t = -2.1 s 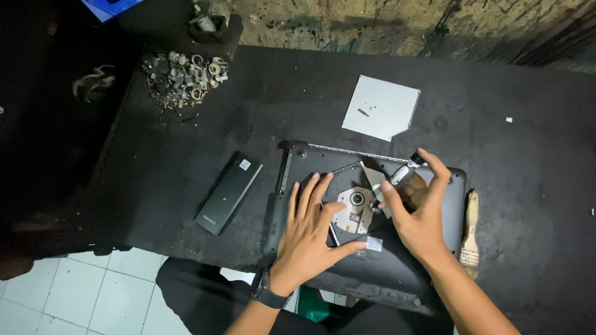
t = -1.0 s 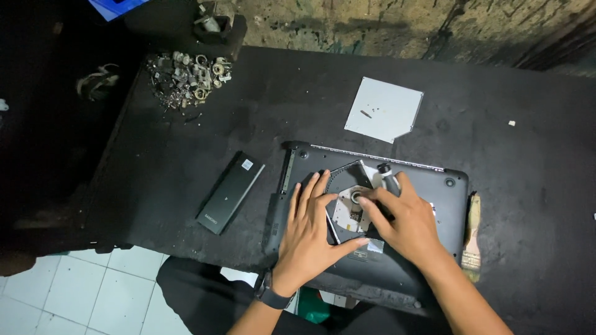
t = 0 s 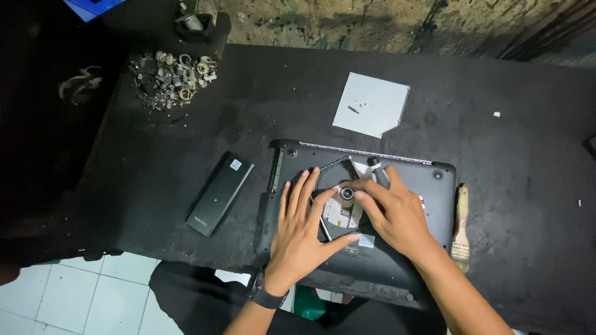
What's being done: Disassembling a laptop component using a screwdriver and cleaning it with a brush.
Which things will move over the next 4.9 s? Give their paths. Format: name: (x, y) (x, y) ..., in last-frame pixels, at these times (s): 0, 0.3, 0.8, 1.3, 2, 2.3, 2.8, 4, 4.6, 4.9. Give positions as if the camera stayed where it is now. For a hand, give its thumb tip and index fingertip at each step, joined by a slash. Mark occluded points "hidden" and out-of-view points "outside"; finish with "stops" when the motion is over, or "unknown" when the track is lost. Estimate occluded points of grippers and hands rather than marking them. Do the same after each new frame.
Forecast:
left hand: (358, 236)/(337, 189) (357, 237)/(343, 192) (358, 238)/(338, 207) (359, 240)/(337, 188) (358, 238)/(335, 212) (359, 240)/(343, 184) (360, 239)/(331, 215) (360, 239)/(335, 209) (360, 241)/(341, 179) (360, 240)/(337, 180)
right hand: (358, 195)/(349, 185) (365, 187)/(371, 198) (366, 188)/(363, 191) (357, 192)/(348, 184) (355, 193)/(349, 182) (356, 194)/(364, 199) (358, 192)/(352, 177) (358, 193)/(350, 179) (359, 194)/(372, 206) (359, 194)/(369, 204)

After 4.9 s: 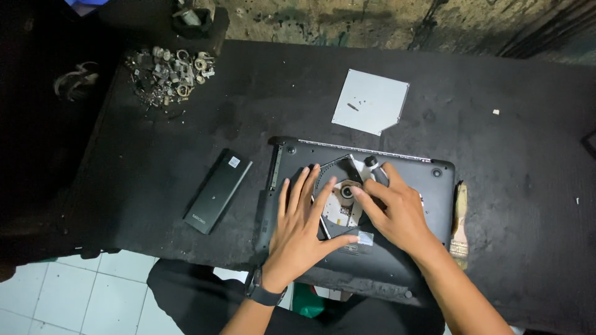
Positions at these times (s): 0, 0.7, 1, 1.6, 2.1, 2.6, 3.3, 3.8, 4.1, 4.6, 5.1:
black and silver screwdriver: (378, 174) (382, 171) (379, 172) (408, 161) (393, 134) (354, 135) (348, 143) (345, 147) (343, 148) (340, 151) (377, 136)
left hand: (358, 239)/(335, 178) (358, 238)/(344, 180) (357, 239)/(342, 186) (352, 233)/(323, 180) (357, 233)/(320, 178) (354, 230)/(319, 179) (355, 228)/(318, 177) (355, 228)/(317, 176) (354, 228)/(316, 176) (354, 231)/(308, 172) (353, 229)/(309, 174)
right hand: (357, 192)/(367, 202) (358, 191)/(364, 195) (354, 191)/(349, 183) (391, 169)/(450, 134) (370, 146)/(420, 107) (342, 141)/(369, 109) (336, 152)/(359, 120) (333, 156)/(354, 128) (333, 158)/(351, 130) (328, 161)/(351, 137) (359, 136)/(411, 114)

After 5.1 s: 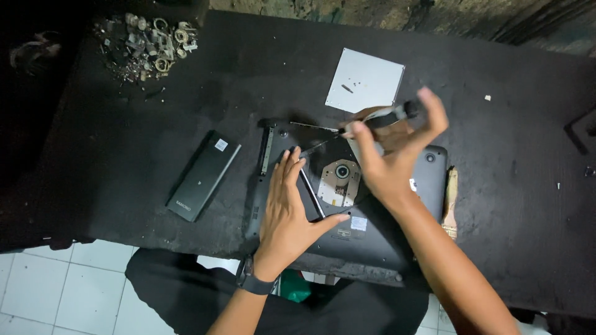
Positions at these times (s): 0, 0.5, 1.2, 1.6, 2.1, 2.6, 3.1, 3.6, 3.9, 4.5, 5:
black and silver screwdriver: (377, 120) (384, 182) (367, 194) (348, 191) (358, 173) (347, 178) (345, 173) (361, 157) (360, 156) (351, 158) (420, 150)
right hand: (357, 120)/(415, 97) (367, 181)/(368, 179) (345, 196)/(350, 183) (332, 202)/(342, 186) (338, 181)/(348, 174) (333, 187)/(344, 176) (330, 183)/(340, 171) (338, 168)/(349, 162) (339, 165)/(352, 166) (334, 169)/(344, 164) (400, 147)/(409, 150)

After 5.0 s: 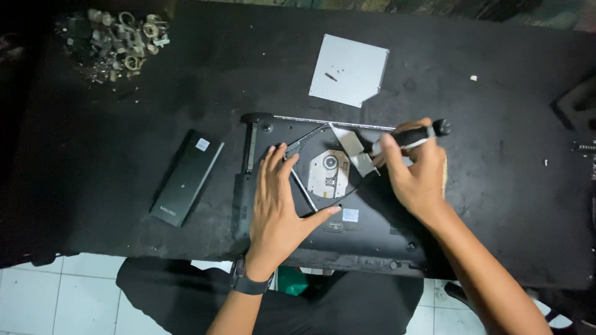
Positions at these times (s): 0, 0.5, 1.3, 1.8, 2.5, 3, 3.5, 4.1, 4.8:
black and silver screwdriver: (406, 139) (384, 155) (383, 157) (390, 160) (393, 152) (397, 149) (396, 149) (396, 150) (379, 179)
right hand: (386, 136)/(395, 138) (362, 160)/(371, 161) (361, 162)/(369, 168) (368, 160)/(370, 170) (369, 154)/(370, 164) (374, 148)/(375, 162) (370, 151)/(376, 166) (371, 151)/(378, 166) (353, 184)/(359, 178)

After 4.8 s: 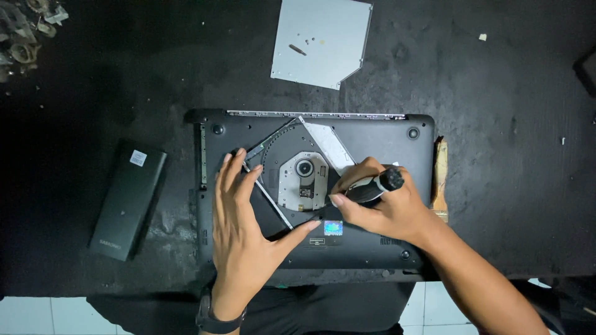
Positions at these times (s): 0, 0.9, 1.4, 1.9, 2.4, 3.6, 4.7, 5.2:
black and silver screwdriver: (366, 189) (366, 214) (368, 198) (368, 193) (365, 190) (334, 184) (332, 211) (337, 206)
right hand: (334, 197)/(341, 188) (327, 213)/(344, 203) (334, 199)/(353, 185) (335, 198)/(351, 182) (331, 197)/(349, 176) (314, 193)/(329, 169) (310, 215)/(320, 205) (309, 212)/(322, 204)

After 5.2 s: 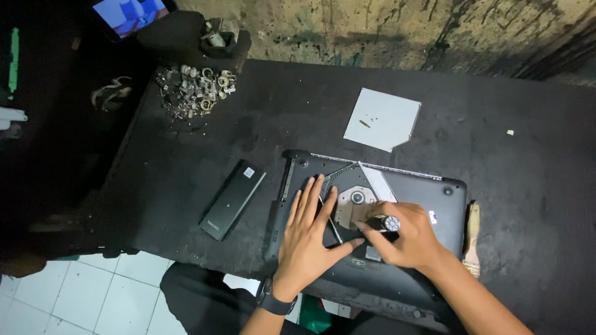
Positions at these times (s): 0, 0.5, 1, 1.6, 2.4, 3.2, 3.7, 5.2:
black and silver screwdriver: (382, 222) (377, 227) (380, 208) (383, 211) (506, 191) (475, 210) stops
wooden-handled paintbrush: (472, 241) (472, 241) (472, 241) (472, 241) (472, 241) (472, 241) (488, 221) (363, 179)
left hand: (356, 239)/(337, 185) (361, 241)/(337, 186) (360, 239)/(338, 184) (359, 240)/(337, 184) (362, 248)/(331, 189) (362, 252)/(331, 187) (362, 253)/(331, 187) (364, 253)/(313, 182)
right hand: (360, 224)/(371, 221) (356, 226)/(367, 224) (363, 211)/(370, 206) (363, 208)/(371, 204) (498, 203)/(520, 173) (468, 243)/(481, 246) (501, 234)/(518, 188) (356, 182)/(366, 187)

